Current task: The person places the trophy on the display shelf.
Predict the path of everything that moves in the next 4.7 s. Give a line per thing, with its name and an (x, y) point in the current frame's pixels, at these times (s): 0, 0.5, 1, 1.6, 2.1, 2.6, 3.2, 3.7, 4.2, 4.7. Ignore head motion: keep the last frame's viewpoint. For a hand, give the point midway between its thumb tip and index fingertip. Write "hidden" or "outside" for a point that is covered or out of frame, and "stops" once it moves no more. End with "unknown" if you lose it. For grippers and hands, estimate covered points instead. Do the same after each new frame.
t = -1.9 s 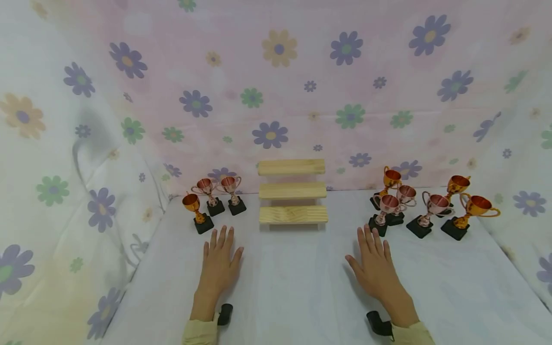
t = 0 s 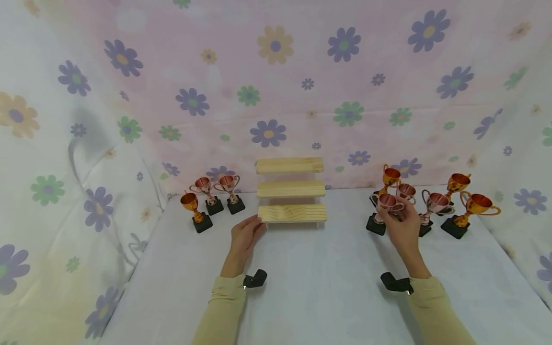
rose-gold trophy with black base: (382, 213) (374, 212) (362, 196) (343, 180) (323, 164) (304, 149) (287, 148) (275, 147) (264, 148) (264, 148)
right hand: (380, 202) (369, 204) (358, 188) (338, 169) (318, 153) (297, 138) (279, 135) (265, 133) (254, 137) (253, 136)

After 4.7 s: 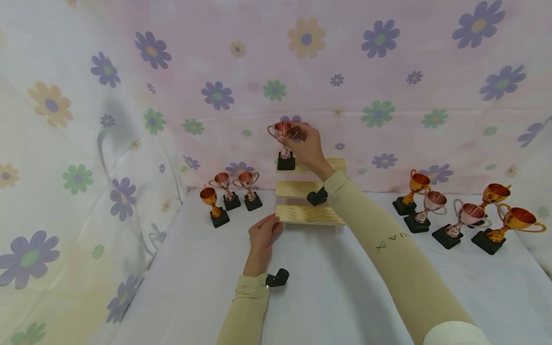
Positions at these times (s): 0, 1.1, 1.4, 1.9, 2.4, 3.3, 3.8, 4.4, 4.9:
rose-gold trophy with black base: (427, 211) (427, 211) (427, 211) (427, 211) (427, 211) (429, 211) (429, 211) (430, 223) (421, 233)
right hand: (276, 133) (329, 143) (371, 160) (429, 187) (429, 199) (423, 195) (424, 198) (426, 209) (415, 222)

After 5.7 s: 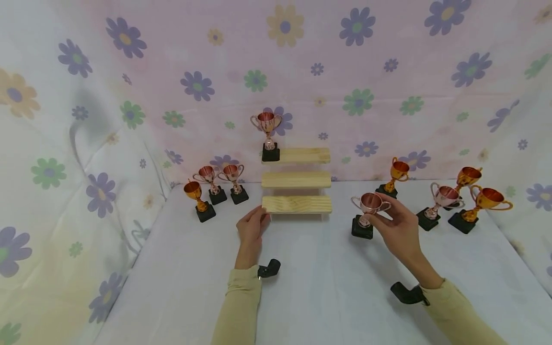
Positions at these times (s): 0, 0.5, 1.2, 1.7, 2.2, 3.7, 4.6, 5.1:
rose-gold trophy with black base: (367, 214) (348, 196) (326, 152) (299, 138) (294, 138) stops
right hand: (366, 205) (347, 186) (327, 141) (295, 126) (289, 125) (291, 130) (351, 152) (392, 161)

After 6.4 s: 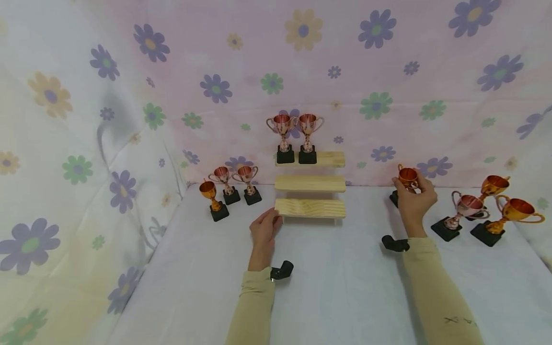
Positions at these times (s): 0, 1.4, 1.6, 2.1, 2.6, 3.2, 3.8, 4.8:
gold trophy with black base: (405, 187) (387, 190) (385, 191) (375, 184) (360, 172) (344, 146) (335, 139) (333, 139)
right hand: (397, 173) (383, 179) (380, 180) (369, 176) (356, 162) (340, 134) (330, 124) (328, 125)

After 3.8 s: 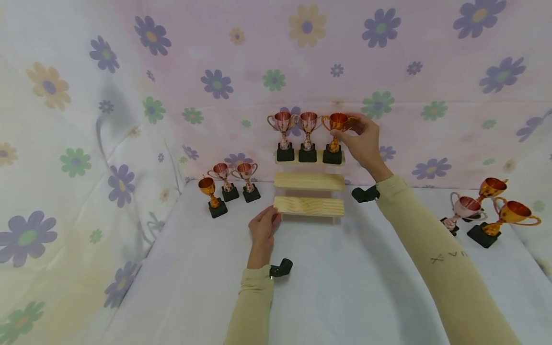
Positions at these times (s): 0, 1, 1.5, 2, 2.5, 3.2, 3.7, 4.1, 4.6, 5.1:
rose-gold trophy with black base: (456, 217) (456, 217) (456, 217) (456, 217) (456, 217) (456, 217) (456, 217) (457, 216) (451, 217) (430, 219)
right hand: (331, 123) (329, 124) (331, 129) (356, 126) (399, 143) (452, 186) (461, 204) (458, 203) (444, 209) (422, 215)

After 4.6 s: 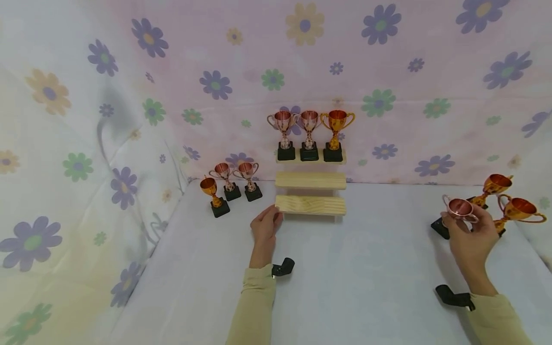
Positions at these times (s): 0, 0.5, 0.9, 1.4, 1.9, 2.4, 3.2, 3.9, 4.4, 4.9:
rose-gold trophy with black base: (452, 218) (431, 220) (399, 219) (362, 212) (333, 182) (316, 169) (290, 164) (284, 162) stops
right hand: (447, 208) (424, 214) (395, 215) (360, 206) (332, 177) (312, 162) (284, 155) (277, 151) (277, 153) (298, 160)

